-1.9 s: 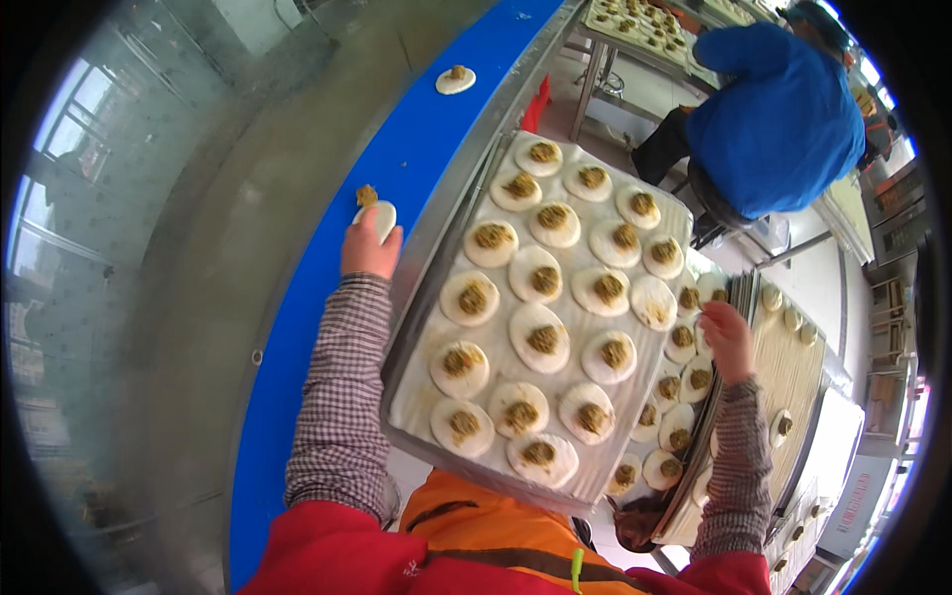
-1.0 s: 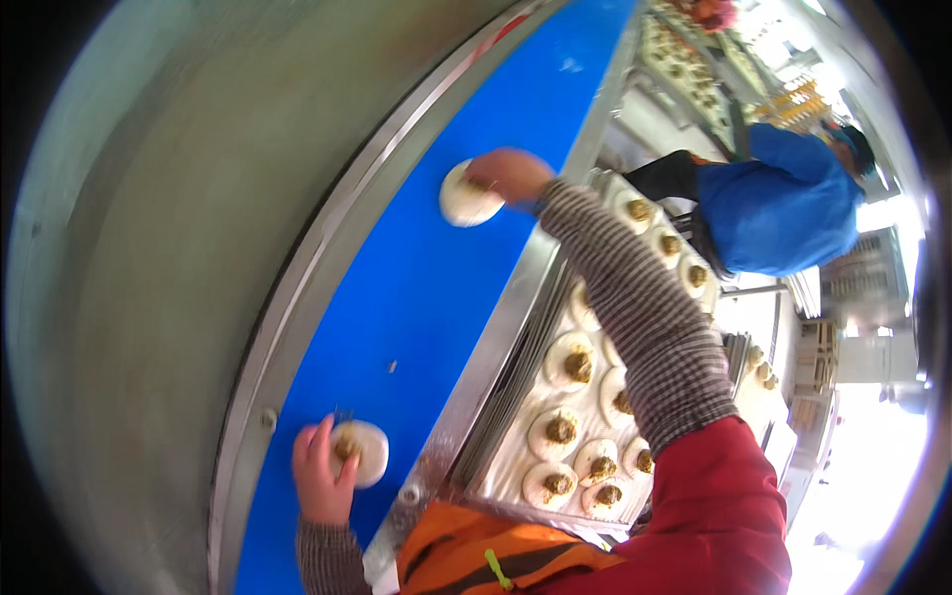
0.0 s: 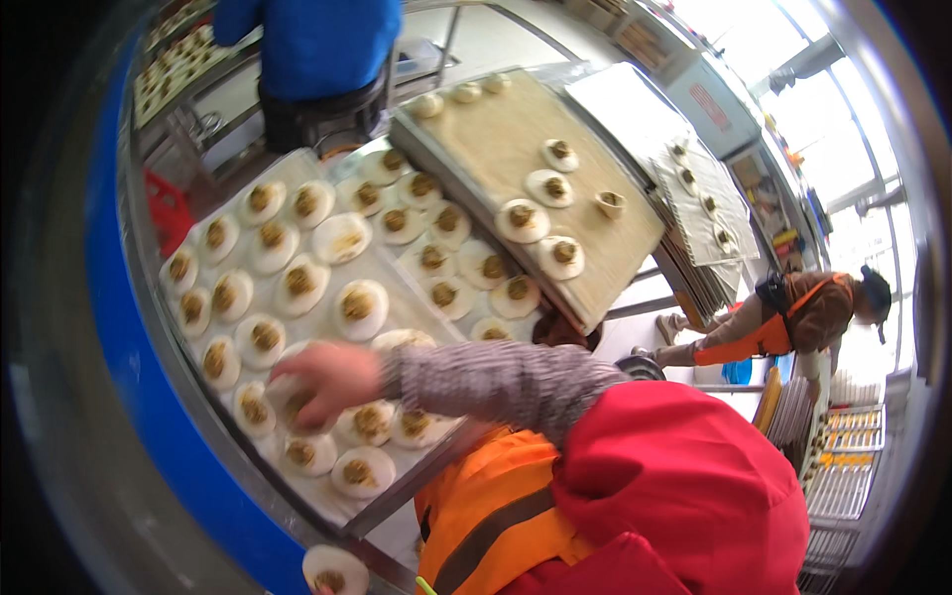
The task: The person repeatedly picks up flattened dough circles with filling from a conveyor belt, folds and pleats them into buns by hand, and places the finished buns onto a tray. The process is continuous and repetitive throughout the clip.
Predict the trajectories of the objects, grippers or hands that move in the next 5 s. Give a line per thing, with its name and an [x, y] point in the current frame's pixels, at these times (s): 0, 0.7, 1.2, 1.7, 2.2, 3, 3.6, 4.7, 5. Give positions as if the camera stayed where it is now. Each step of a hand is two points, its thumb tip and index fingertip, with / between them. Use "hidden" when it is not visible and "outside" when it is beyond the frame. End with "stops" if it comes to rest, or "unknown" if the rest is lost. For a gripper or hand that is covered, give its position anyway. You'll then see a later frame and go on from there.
flat dough circle with filling: [335, 571] [485, 226] [520, 221] stops
flat dough circle with filling: [297, 402] [557, 257] stops
pleated filled dough bun: [608, 204] [608, 204] [608, 204] [608, 204] [599, 224] [623, 277] [603, 262] [586, 293] [587, 297]
left hand: [353, 579]/[322, 566] [568, 244]/[562, 217] [587, 261]/[585, 249] [608, 224]/[606, 202] [600, 226]/[590, 212] [621, 277]/[613, 260] [606, 259]/[598, 250] [570, 285]/[570, 279] [561, 285]/[573, 286]
right hand: [309, 423]/[277, 381] [644, 201]/[646, 190] [581, 373]/[587, 379] [588, 374]/[588, 381] [584, 309]/[580, 315] [638, 269]/[638, 261] [617, 261]/[616, 255] [600, 287]/[600, 278] [604, 291]/[603, 280]

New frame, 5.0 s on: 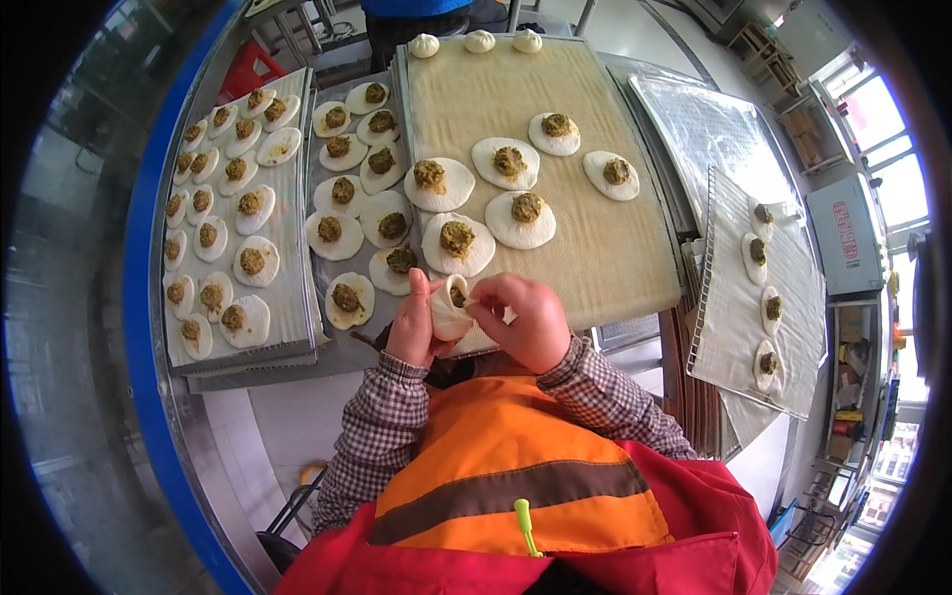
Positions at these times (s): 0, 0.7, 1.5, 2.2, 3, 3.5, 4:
pleated filled dough bun: [451, 306] [460, 319] [480, 317] [503, 312] [483, 219] [514, 278] [536, 234]
left hand: [412, 269]/[461, 289] [415, 287]/[463, 292] [459, 291]/[476, 281] [470, 247]/[525, 285] [450, 193]/[505, 232] [470, 216]/[531, 264] [473, 175]/[520, 173]
right hand: [474, 310]/[478, 294] [478, 318]/[480, 299] [493, 318]/[494, 304] [520, 330]/[512, 311] [545, 207]/[546, 207] [534, 293]/[528, 270] [524, 287]/[522, 211]

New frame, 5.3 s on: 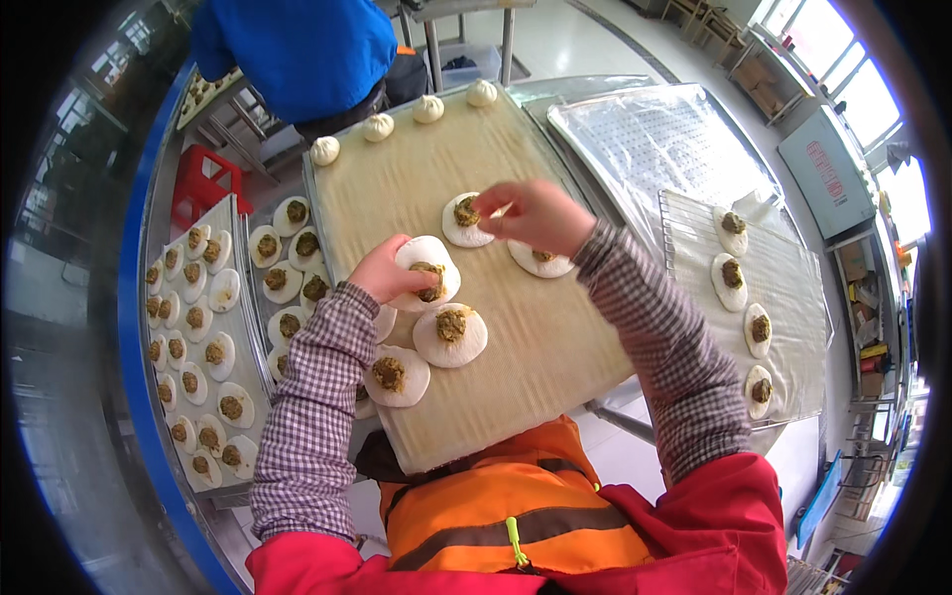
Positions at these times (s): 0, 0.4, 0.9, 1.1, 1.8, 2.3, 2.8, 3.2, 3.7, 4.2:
white dough wrapper with filling: [422, 274] [409, 362] [418, 431] [428, 436] [437, 423] [443, 437] [442, 443] [446, 424] [479, 411] [523, 424]
left hand: [434, 283]/[424, 252] [414, 351]/[418, 316] [436, 411]/[449, 386] [437, 412]/[453, 378] [450, 408]/[457, 385] [453, 422]/[459, 404] [454, 433]/[458, 406] [451, 413]/[451, 393] [485, 399]/[486, 377] [523, 416]/[531, 400]
right hand: [483, 223]/[478, 204] [433, 323]/[436, 312] [436, 405]/[435, 390] [452, 409]/[453, 394] [466, 413]/[465, 396] [466, 423]/[466, 410] [464, 433]/[463, 419] [470, 427]/[474, 418] [508, 412]/[511, 408] [539, 422]/[546, 410]

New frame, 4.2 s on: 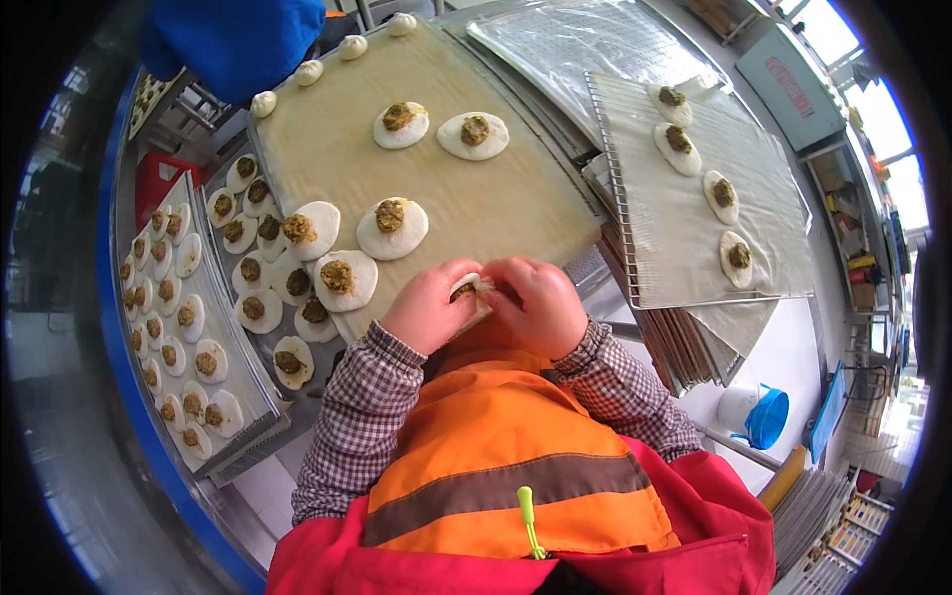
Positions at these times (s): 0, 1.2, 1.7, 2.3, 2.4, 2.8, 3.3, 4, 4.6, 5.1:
white dough wrapper with filling: [472, 295] [452, 293] [433, 297] [428, 314] [426, 315] [425, 318] [418, 323] [366, 287] [381, 300] [395, 312]
left hand: [475, 293]/[481, 276] [447, 276]/[461, 260] [386, 258]/[446, 278] [392, 273]/[439, 289] [396, 283]/[438, 291] [377, 273]/[438, 285] [372, 273]/[433, 301] [313, 251]/[376, 264] [322, 251]/[393, 271] [326, 266]/[397, 262]
right hand: [490, 292]/[494, 278] [468, 286]/[471, 274] [454, 298]/[453, 278] [447, 309]/[447, 296] [446, 310]/[446, 296] [448, 317]/[442, 300] [432, 335]/[424, 314] [415, 208]/[417, 202] [397, 286]/[388, 270] [408, 343]/[382, 277]

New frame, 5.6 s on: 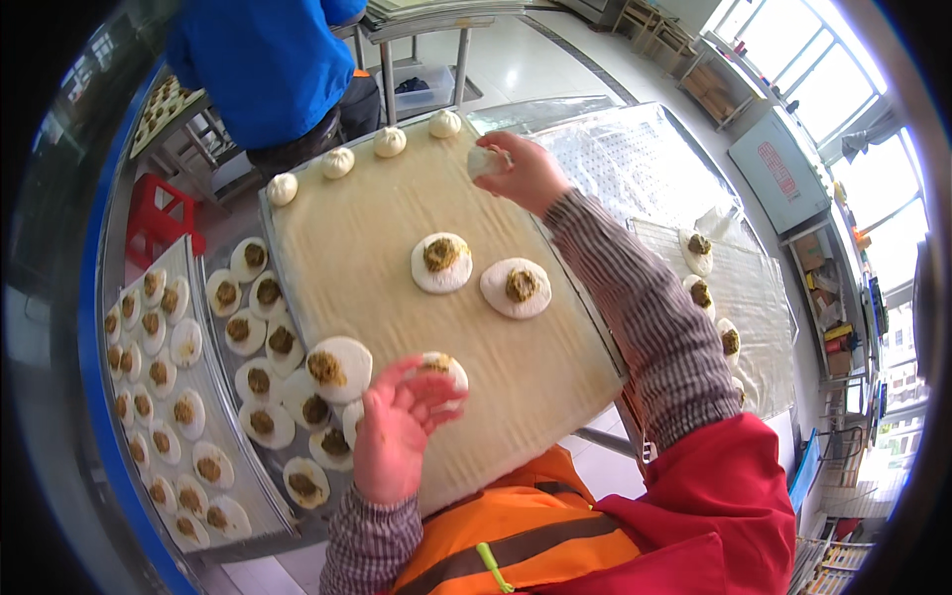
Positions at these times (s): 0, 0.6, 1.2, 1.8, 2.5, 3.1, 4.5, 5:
white dough wrapper with filling: [696, 250] [696, 250] [686, 249] [710, 260] [691, 231] [572, 390] [476, 481] [468, 485]
translucent off-white liner sheet: [729, 315] [729, 315] [729, 315] [700, 350] [671, 351] [713, 340] stops
left hand: [354, 390]/[412, 354] [637, 256]/[626, 255] [671, 249]/[665, 220] [677, 258]/[697, 241] [675, 227]/[671, 215] [568, 369]/[565, 344] [485, 468]/[489, 443] [481, 478]/[483, 444]
right hand: [475, 186]/[477, 149] [676, 196]/[674, 183] [743, 304]/[744, 286] [723, 293]/[723, 273] [702, 264]/[691, 249] [598, 376]/[599, 361] [503, 458]/[505, 449] [490, 465]/[491, 459]

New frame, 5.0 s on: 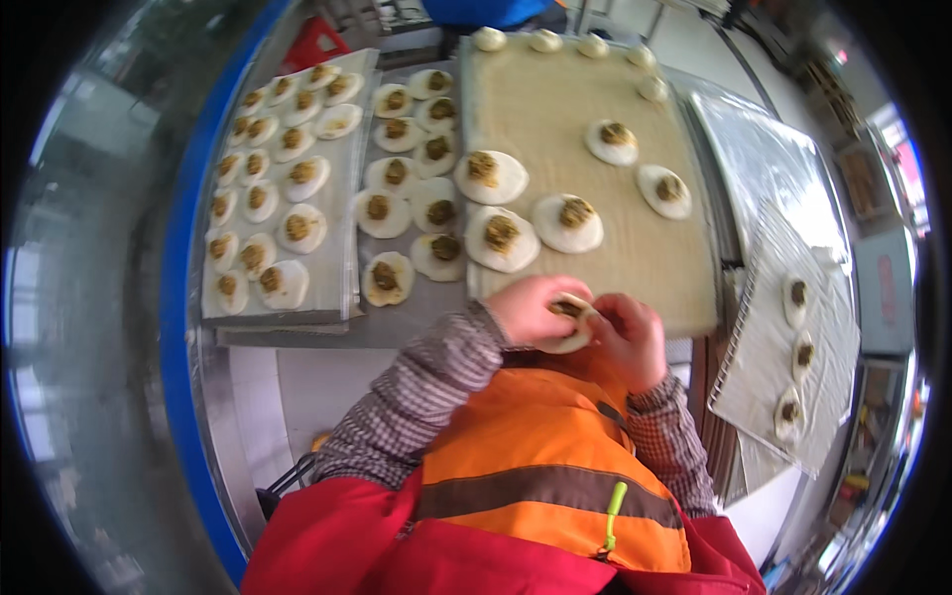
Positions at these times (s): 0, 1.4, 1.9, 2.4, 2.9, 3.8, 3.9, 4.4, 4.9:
left hand: [576, 327]/[590, 298] [575, 296]/[579, 280] [571, 312]/[581, 293] [567, 305]/[573, 295] [574, 294]/[581, 284] [544, 243]/[563, 283] [546, 247]/[576, 285] [568, 289]/[582, 283] [581, 291]/[582, 290]

